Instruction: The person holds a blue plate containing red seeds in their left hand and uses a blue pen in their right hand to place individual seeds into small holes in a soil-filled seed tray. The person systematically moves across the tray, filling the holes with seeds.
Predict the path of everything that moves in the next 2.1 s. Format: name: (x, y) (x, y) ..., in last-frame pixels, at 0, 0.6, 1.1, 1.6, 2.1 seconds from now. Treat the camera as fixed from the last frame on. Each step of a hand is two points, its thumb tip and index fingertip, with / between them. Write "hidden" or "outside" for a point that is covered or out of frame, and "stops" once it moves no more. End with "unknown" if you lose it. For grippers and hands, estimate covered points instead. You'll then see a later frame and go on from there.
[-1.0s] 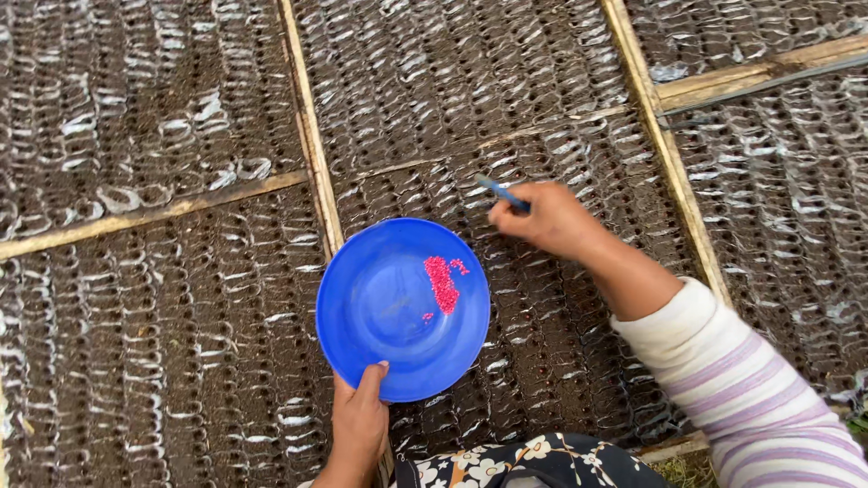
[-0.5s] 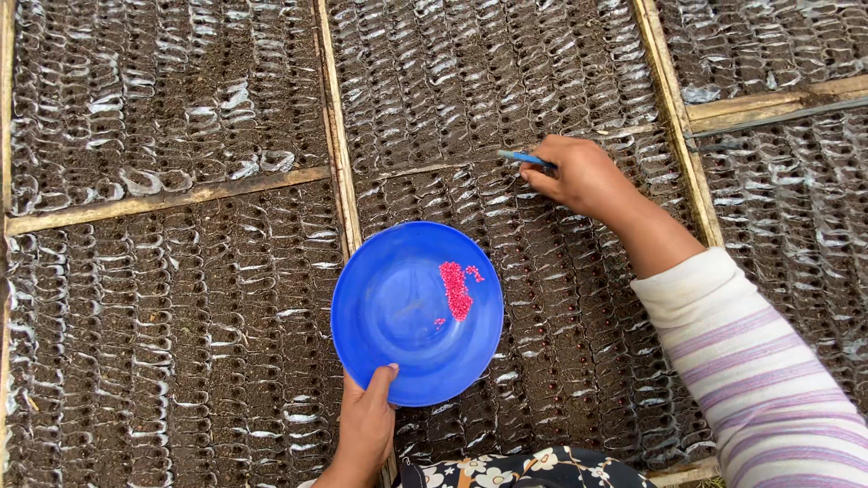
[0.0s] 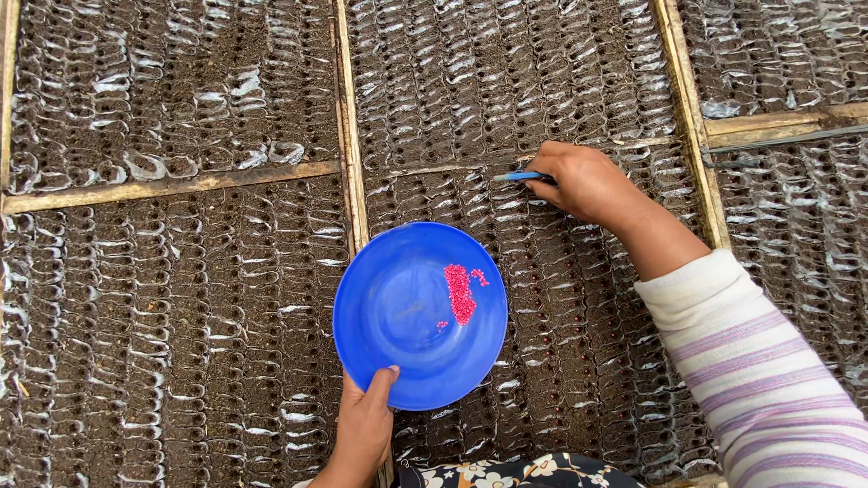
blue pen: (525, 176) (525, 175) (523, 171) (520, 170) (499, 240)
right hand: (530, 186)/(531, 178) (532, 186)/(533, 178) (530, 179)/(528, 171) (521, 183)/(527, 180) (491, 279)/(509, 271)

